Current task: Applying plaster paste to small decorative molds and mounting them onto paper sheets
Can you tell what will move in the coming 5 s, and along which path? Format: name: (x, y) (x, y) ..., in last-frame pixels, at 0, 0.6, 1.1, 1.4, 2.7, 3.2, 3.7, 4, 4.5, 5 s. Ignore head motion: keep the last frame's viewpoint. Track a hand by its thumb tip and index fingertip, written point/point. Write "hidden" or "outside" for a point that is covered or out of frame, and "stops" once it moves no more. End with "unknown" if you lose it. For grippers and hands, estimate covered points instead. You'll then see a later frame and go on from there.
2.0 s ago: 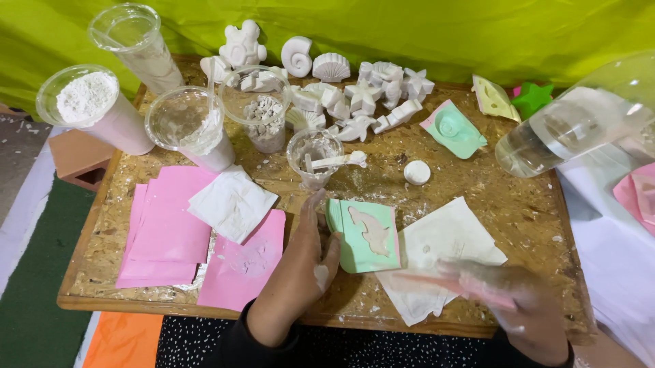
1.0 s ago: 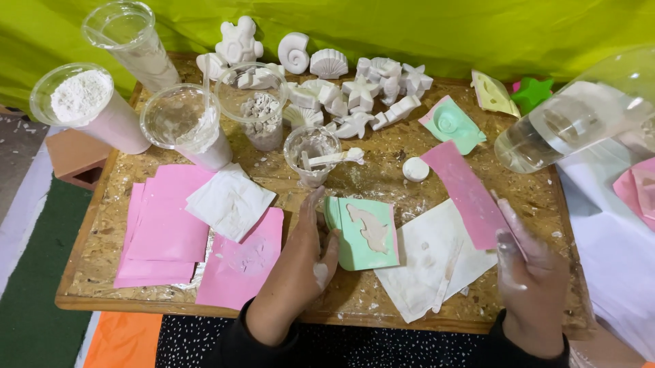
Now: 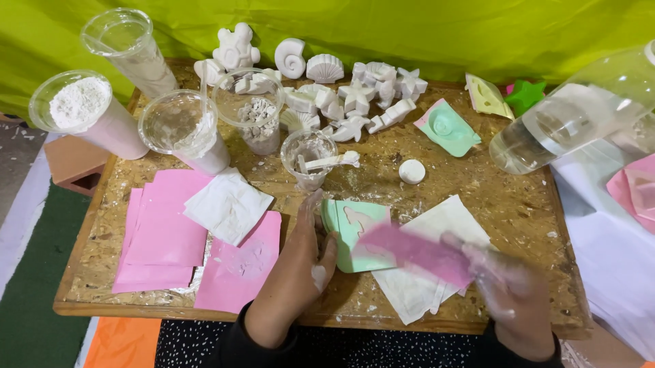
pink paper sheet: (418, 254) (424, 232) (425, 284) (428, 319) (480, 201) (421, 338) (424, 233) (456, 295) (475, 198) (449, 247)
right hand: (517, 303)/(476, 258) (479, 252)/(476, 229) (510, 291)/(482, 263) (482, 297)/(474, 273) (489, 237)/(495, 218) (484, 315)/(458, 282) (472, 273)/(469, 251) (487, 283)/(470, 278) (482, 259)/(502, 235) (502, 285)/(495, 253)

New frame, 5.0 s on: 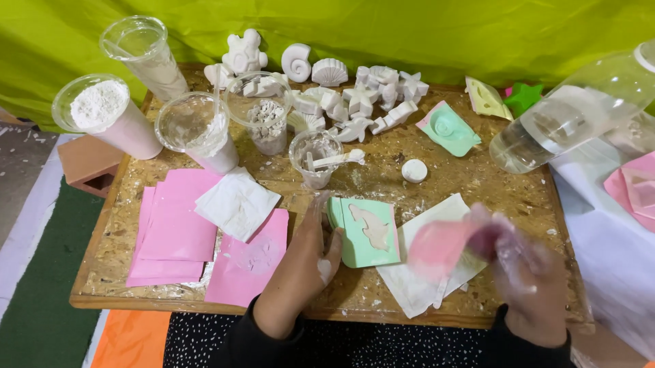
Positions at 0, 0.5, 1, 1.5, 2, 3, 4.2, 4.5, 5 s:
pink paper sheet: (450, 243) (458, 317) (459, 346) (460, 356) (451, 350) (446, 222) (465, 200) (472, 224) (443, 226)
right hand: (502, 279)/(495, 249) (497, 291)/(480, 285) (500, 310)/(476, 288) (488, 305)/(470, 305) (511, 315)/(477, 283) (492, 265)/(486, 243) (476, 241)/(472, 232) (501, 259)/(497, 235) (448, 268)/(440, 237)

